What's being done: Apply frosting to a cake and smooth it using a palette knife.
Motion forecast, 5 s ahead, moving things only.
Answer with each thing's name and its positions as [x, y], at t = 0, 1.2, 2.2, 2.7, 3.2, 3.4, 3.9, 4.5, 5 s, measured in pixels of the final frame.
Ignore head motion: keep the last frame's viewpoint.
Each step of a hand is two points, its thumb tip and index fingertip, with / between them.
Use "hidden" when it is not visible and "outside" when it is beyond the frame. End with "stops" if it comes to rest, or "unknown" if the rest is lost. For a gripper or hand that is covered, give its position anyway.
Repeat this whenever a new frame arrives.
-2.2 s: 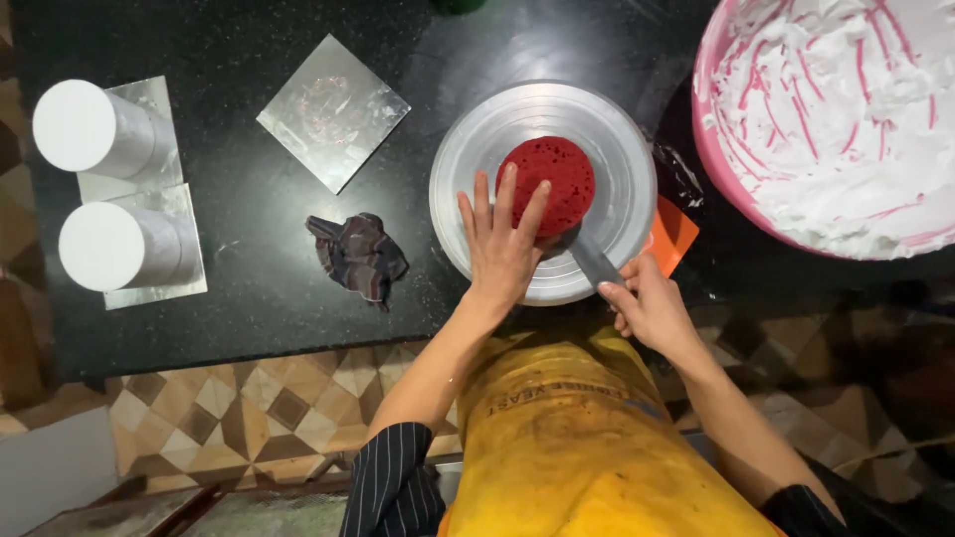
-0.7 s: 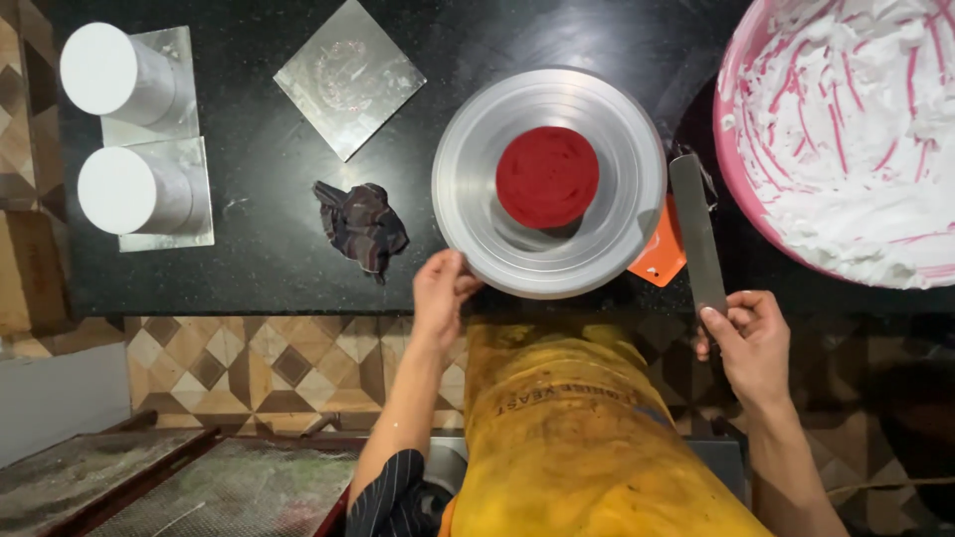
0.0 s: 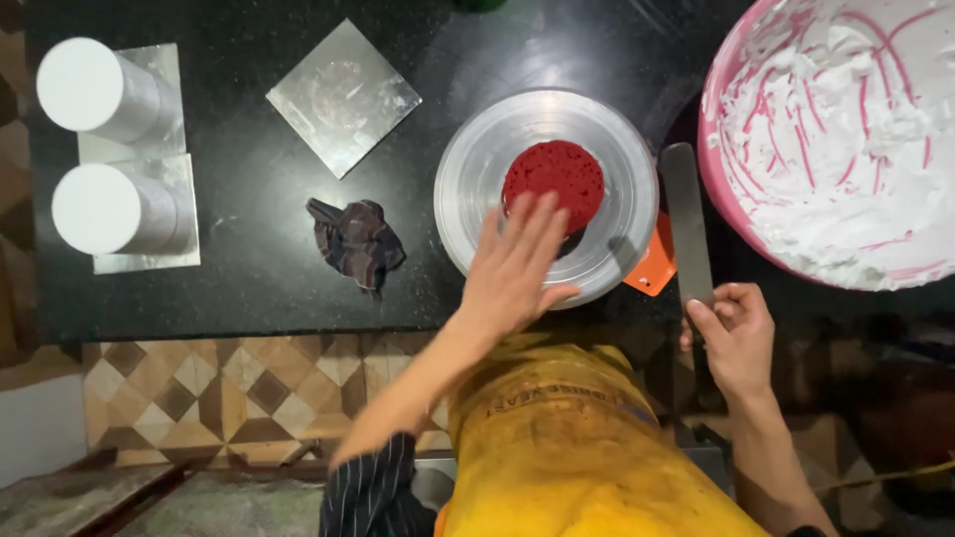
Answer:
palette knife with dark handle: [692, 272] [399, 277] [811, 307] [650, 240] outside outside [951, 280] [752, 336] [872, 320]
dark striped cloth: [358, 243] [384, 282] [387, 232] stops
large pink frosting bowl: [848, 134] [848, 134] [848, 134] [848, 134] [854, 135] [874, 147] [932, 195] [926, 192] [931, 199]
left hand: [563, 288]/[543, 215] [340, 260]/[348, 245] [375, 251]/[366, 236] [394, 290]/[400, 269] [728, 199]/[718, 195] [734, 214]/[731, 185] [732, 247]/[745, 219] [738, 248]/[747, 213] [730, 261]/[743, 230]
right hand: [694, 305]/[713, 300] [431, 302]/[424, 284] [832, 335]/[820, 337] [687, 262]/[678, 232] outside outside [933, 293]/[910, 270] [771, 353]/[764, 330] [869, 350]/[865, 343]

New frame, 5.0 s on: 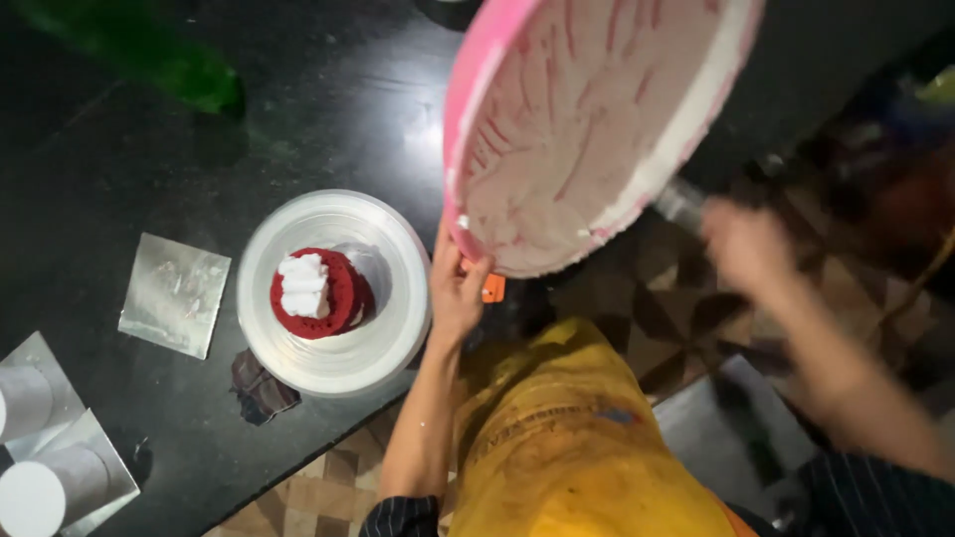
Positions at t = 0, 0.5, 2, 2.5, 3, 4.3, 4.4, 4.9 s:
palette knife with dark handle: [686, 207] [620, 236] [354, 293] [361, 318] [370, 306] [377, 311] stops
small round red velvet cake: [316, 292] [316, 292] [317, 293] [320, 294] [306, 296] [316, 292] [296, 296] [323, 288]
large pink frosting bowl: [600, 112] [568, 111] [453, 140] stops
left hand: [488, 259]/[481, 227] [478, 248]/[474, 223] [393, 382]/[401, 364] [346, 381]/[361, 382] [361, 384]/[373, 382] [337, 379]/[357, 384] [377, 399]/[397, 396] [356, 383]/[365, 383]
right hand: [700, 235]/[697, 229] [646, 261]/[622, 241] [387, 313]/[360, 293] [391, 327]/[362, 310] [389, 320]/[370, 301] [408, 337]/[388, 310] stops

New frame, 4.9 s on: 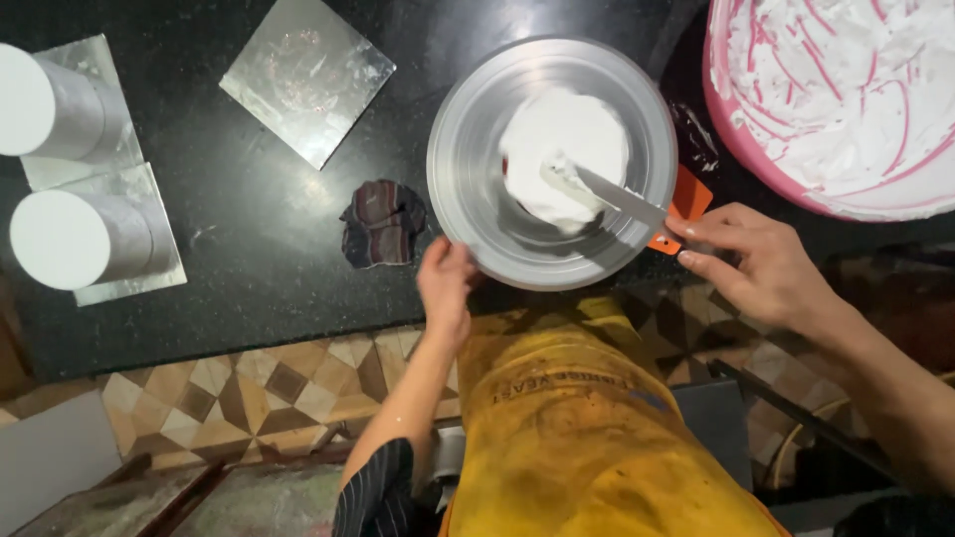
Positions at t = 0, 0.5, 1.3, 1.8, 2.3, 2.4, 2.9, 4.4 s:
palette knife with dark handle: [654, 216] [644, 218] [646, 220] [613, 236] outside outside outside [858, 316]
large pink frosting bowl: [851, 75] [851, 75] [851, 75] [851, 75] outside outside outside outside
left hand: [508, 271]/[510, 275] [559, 313]/[555, 319] [478, 260]/[483, 263] [560, 329]/[567, 322] [757, 161]/[745, 154] [758, 164]/[746, 146] [755, 208]/[768, 172] [771, 197]/[771, 156]
right hand: [686, 262]/[668, 223] [679, 262]/[662, 223] [678, 265]/[664, 227] [644, 283]/[627, 247] [949, 321]/[943, 280] outside outside [885, 332]/[868, 313]

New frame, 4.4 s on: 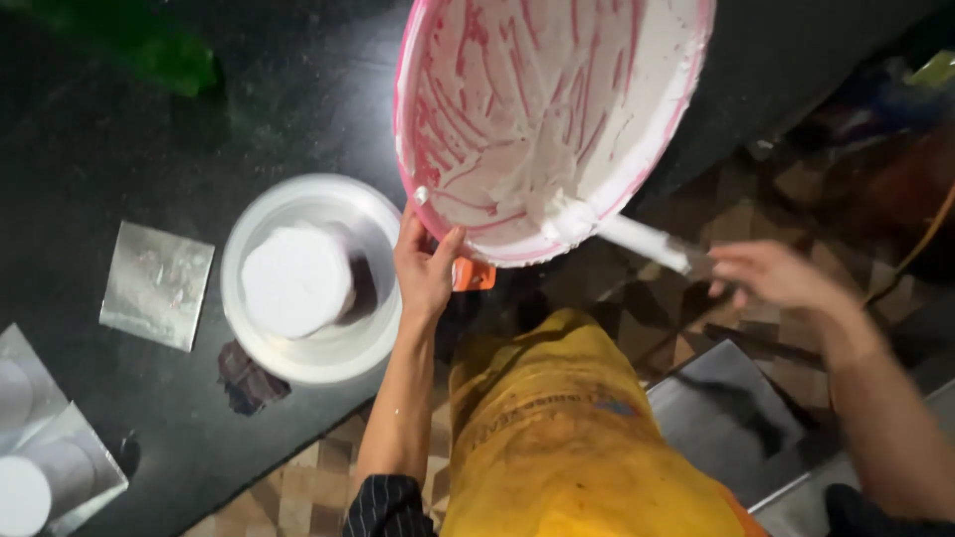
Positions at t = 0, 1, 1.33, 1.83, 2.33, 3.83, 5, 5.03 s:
palette knife with dark handle: [685, 258] [582, 279] [606, 233] [433, 166] [214, 337] [470, 39] [613, 158] [602, 157]
small round red velvet cake: [297, 280] [297, 280] [297, 280] [297, 280] [309, 264] [322, 269] [315, 281] [315, 281]
large pink frosting bowl: [552, 104] [558, 97] [534, 82] [518, 65] stops
left hand: [461, 228]/[447, 197] [483, 238]/[480, 222] [476, 202]/[480, 211] [378, 350]/[381, 338] [346, 358]/[355, 350] [351, 366]/[362, 365] [482, 294]/[477, 272] [462, 303]/[458, 284]
right hand: [709, 263]/[695, 251] [598, 285]/[582, 279] [627, 265]/[611, 249] [458, 200]/[424, 183] [244, 375]/[230, 364] [517, 23]/[526, 22] [628, 159]/[621, 165] [619, 160]/[612, 167]

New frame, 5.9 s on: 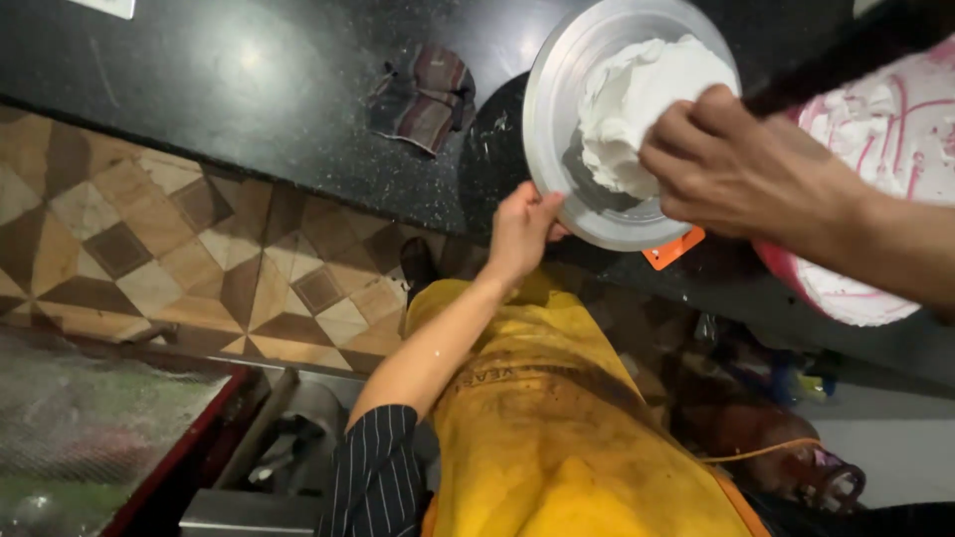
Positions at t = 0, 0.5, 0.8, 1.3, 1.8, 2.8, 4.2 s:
palette knife with dark handle: [746, 107] [713, 67] [710, 2] outside [833, 280] [776, 81] [725, 75]
round silver cake turntable: [633, 122] [628, 124] [622, 122] [570, 124] [563, 124] [637, 127] [631, 121]
small round red velvet cake: [654, 113] [644, 113] [647, 111] [575, 114] [561, 112] [661, 112] [654, 108]
left hand: [559, 205]/[563, 207] [558, 204]/[559, 199] [539, 198]/[541, 206] [507, 218]/[510, 219] [501, 222]/[507, 223] [558, 203]/[560, 211] [568, 209]/[563, 207]
right hand: [715, 167]/[711, 162] [699, 162]/[701, 157] [745, 46]/[746, 34] outside [845, 285]/[829, 276] [700, 152]/[707, 140] [697, 169]/[701, 155]

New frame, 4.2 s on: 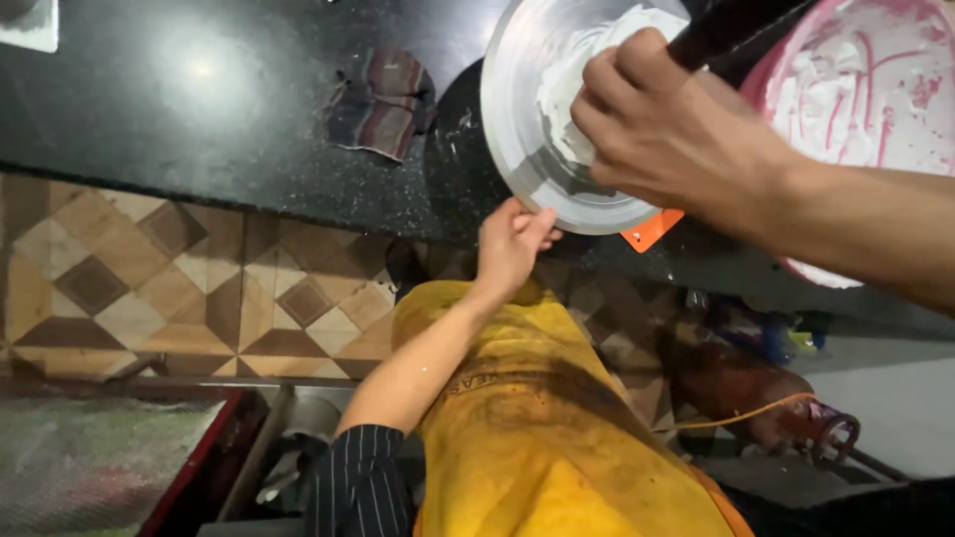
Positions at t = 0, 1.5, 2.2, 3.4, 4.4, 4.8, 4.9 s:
palette knife with dark handle: [683, 54] [666, 87] [646, 58] [652, 104] [680, 96] stops
left hand: [541, 199]/[537, 197] [524, 184]/[522, 180] [537, 195]/[534, 190] [490, 155]/[490, 148] [462, 146]/[460, 142] [487, 166]/[484, 162] [526, 186]/[517, 181]
right hand: [663, 153]/[667, 138] [650, 157]/[654, 144] [649, 140]/[650, 122] [636, 173]/[653, 138] [663, 151]/[673, 127] stops

